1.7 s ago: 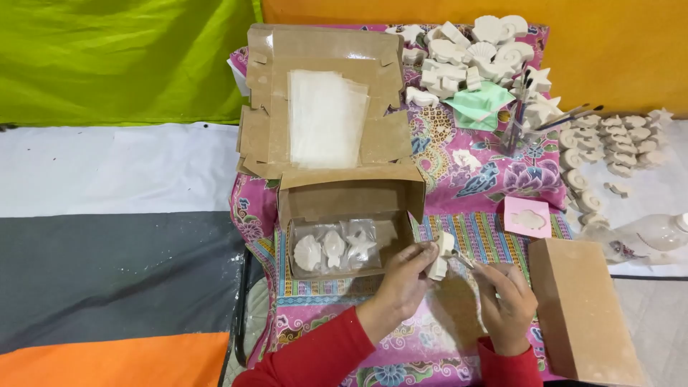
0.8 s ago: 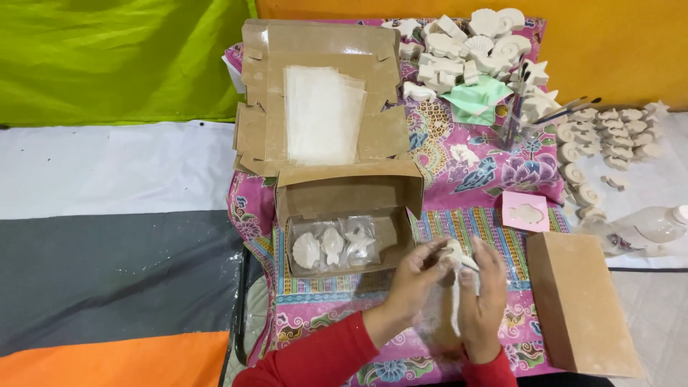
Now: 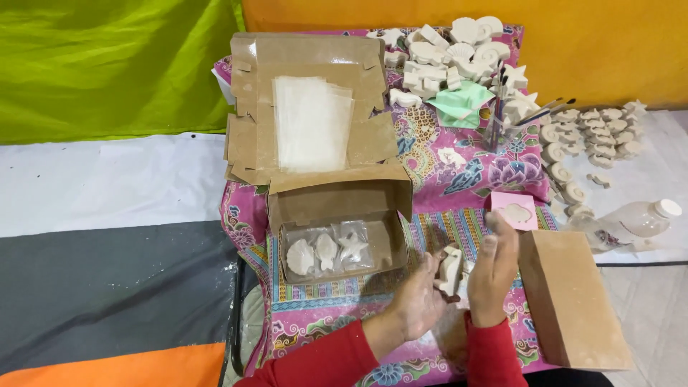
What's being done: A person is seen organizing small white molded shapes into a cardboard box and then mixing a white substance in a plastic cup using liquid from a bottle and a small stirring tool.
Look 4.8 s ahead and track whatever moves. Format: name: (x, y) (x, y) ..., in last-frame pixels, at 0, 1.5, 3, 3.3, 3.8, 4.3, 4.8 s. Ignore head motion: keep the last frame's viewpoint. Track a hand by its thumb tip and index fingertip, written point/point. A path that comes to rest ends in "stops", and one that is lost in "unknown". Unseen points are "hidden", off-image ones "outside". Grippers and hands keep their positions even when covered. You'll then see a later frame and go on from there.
left hand: (427, 251)/(457, 246) (453, 287)/(451, 256) (432, 261)/(438, 265) (446, 273)/(443, 247) (448, 277)/(445, 263) (438, 270)/(434, 261) (428, 264)/(431, 248)
right hand: (491, 237)/(493, 216) (486, 261)/(482, 248) (441, 292)/(447, 267) (466, 283)/(475, 263) (521, 260)/(515, 253) (440, 283)/(446, 264) (436, 284)/(444, 283)

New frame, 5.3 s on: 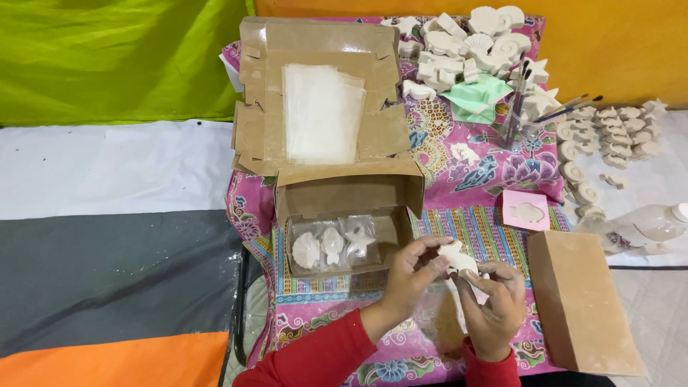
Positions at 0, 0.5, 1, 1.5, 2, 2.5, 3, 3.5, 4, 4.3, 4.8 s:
white molded seahorse: (458, 258) (457, 264) (460, 259) (461, 274) (463, 266) (464, 269) (472, 287) (469, 273) (468, 271) (465, 263) (453, 270)
left hand: (446, 261)/(452, 240) (450, 271)/(445, 253) (456, 274)/(448, 255) (453, 283)/(462, 273) (458, 276)/(455, 262) (464, 282)/(460, 268) (455, 295)/(471, 289) (459, 287)/(459, 276) (456, 282)/(461, 268) (456, 275)/(457, 242) (444, 265)/(441, 252)
right hand: (455, 277)/(470, 280) (450, 280)/(469, 267) (481, 278)/(478, 257) (477, 276)/(470, 270) (485, 260)/(486, 249) (484, 283)/(477, 260) (490, 275)/(487, 265) (485, 276)/(484, 258) (479, 275)/(475, 257) (465, 276)/(476, 263) (448, 279)/(459, 264)

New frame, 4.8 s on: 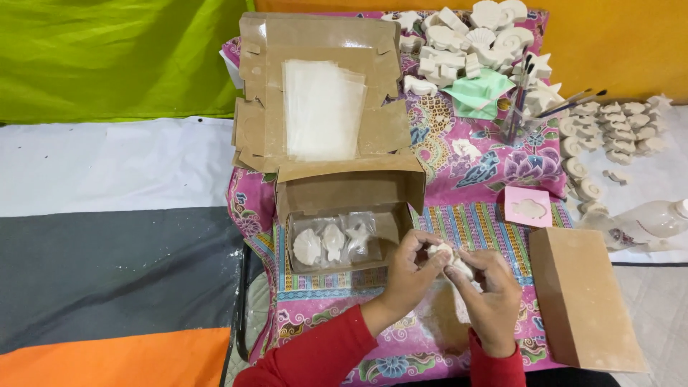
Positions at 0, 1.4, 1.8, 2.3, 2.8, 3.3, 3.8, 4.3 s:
white molded seahorse: (453, 262) (462, 252) (458, 260) (465, 265) (448, 245) (455, 265) stops
left hand: (443, 258)/(440, 245) (448, 256)/(456, 230) (458, 272)/(465, 244) (459, 283)/(466, 248) (435, 243)/(443, 222) (446, 250)/(459, 245) stops
right hand: (447, 272)/(458, 256) (461, 263)/(482, 248) (481, 237)/(482, 196) (497, 236)/(484, 207) (453, 268)/(463, 249) (445, 292)/(464, 291) (443, 288)/(457, 290) (457, 263)/(466, 243)

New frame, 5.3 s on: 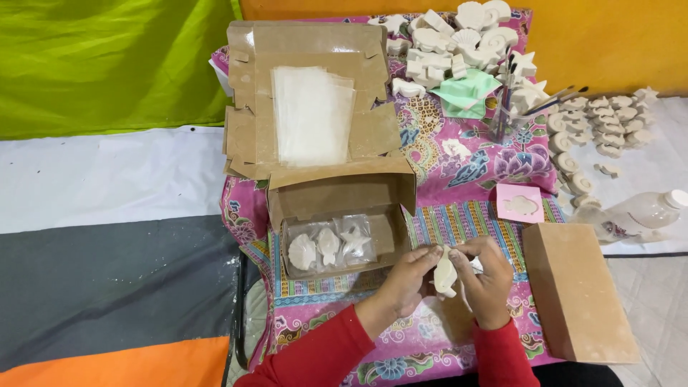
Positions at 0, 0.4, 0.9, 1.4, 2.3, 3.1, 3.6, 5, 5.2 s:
white molded seahorse: (445, 273) (448, 249) (440, 260) (450, 253) (446, 261) (439, 239) (438, 254) (448, 191) (467, 217)
clear plastic bag: hidden hidden hidden hidden hidden hidden (317, 119) (392, 171) (398, 227)
left hand: (437, 251)/(450, 255) (437, 252)/(451, 235) (436, 267)/(438, 250) (441, 256)/(451, 239) (432, 246)/(431, 242) (370, 154)/(362, 162) (314, 108)/(311, 75) (406, 138)/(421, 134) (413, 181)/(434, 180)
right hand: (452, 253)/(457, 250) (445, 262)/(452, 239) (441, 270)/(452, 257) (449, 270)/(451, 259) (438, 267)/(446, 255) (452, 248)/(438, 233) (444, 262)/(431, 243) (460, 208)/(438, 168) (474, 236)/(445, 202)

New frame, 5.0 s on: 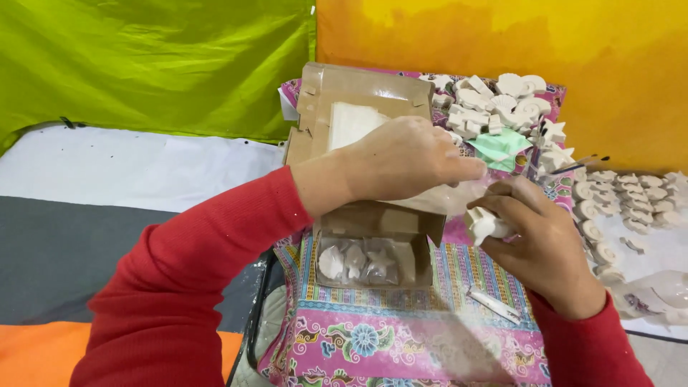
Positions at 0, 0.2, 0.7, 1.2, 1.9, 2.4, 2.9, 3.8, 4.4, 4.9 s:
white molded seahorse: (484, 225) (498, 250) (477, 339) (499, 376) (483, 317) hidden hidden hidden (478, 307) (442, 344)
clear plastic bag: (443, 198) (437, 247) (434, 335) (449, 327) (458, 340) (463, 344) (478, 312) (497, 298) (528, 267) (452, 292)
left hand: (458, 174)/(471, 173) (458, 210)/(475, 212) (458, 286)/(420, 286) (437, 304)/(446, 303) (451, 312)/(469, 301) (470, 319)/(477, 306) (510, 303)/(509, 303) (508, 268)/(535, 272) (537, 247)/(528, 192) (426, 352)/(435, 334)
right hand: (492, 241)/(478, 204) (502, 267)/(481, 233) (482, 357)/(466, 323) (477, 377)/(484, 358) (487, 339)/(499, 304) (493, 330)/(487, 312) (521, 319)/(525, 304) (533, 297)/(538, 283) (466, 319)/(477, 289) (428, 363)/(464, 298)

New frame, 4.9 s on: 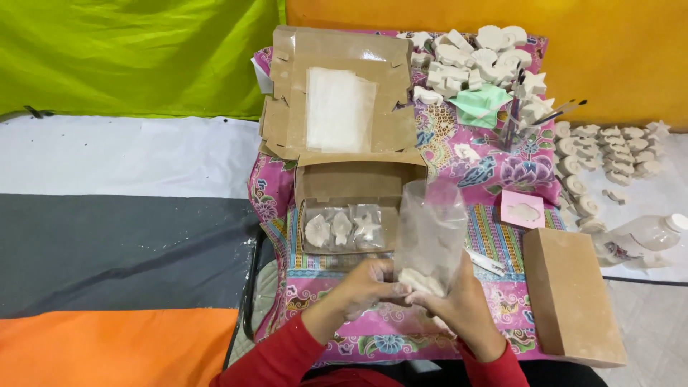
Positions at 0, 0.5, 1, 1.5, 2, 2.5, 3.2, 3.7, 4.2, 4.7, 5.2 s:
white molded seahorse: (421, 284) (379, 266) (361, 119) (340, 67) (327, 77) (332, 83) stops
clear plastic bag: (430, 236) (432, 261) (391, 69) (358, 67) (342, 116) (339, 120) (338, 115) (339, 117) (342, 110) (343, 114) (343, 120)
left hand: (407, 293)/(416, 277) (381, 282)/(388, 258) (360, 127)/(359, 115) (338, 92)/(338, 79) (332, 108)/(337, 100) (320, 114)/(327, 110) (325, 123)/(334, 121) (319, 126)/(323, 128) (328, 121)/(329, 114) (324, 120)/(317, 100) (331, 138)/(334, 125)
right hand: (410, 303)/(442, 242) (485, 291)/(463, 260) (396, 132)/(395, 83) (354, 80)/(356, 61) (369, 118)/(342, 109) (365, 130)/(349, 115) (366, 139)/(350, 123) (367, 135)/(351, 129) (365, 125)/(360, 116) (364, 122)/(371, 103) (363, 133)/(359, 126)

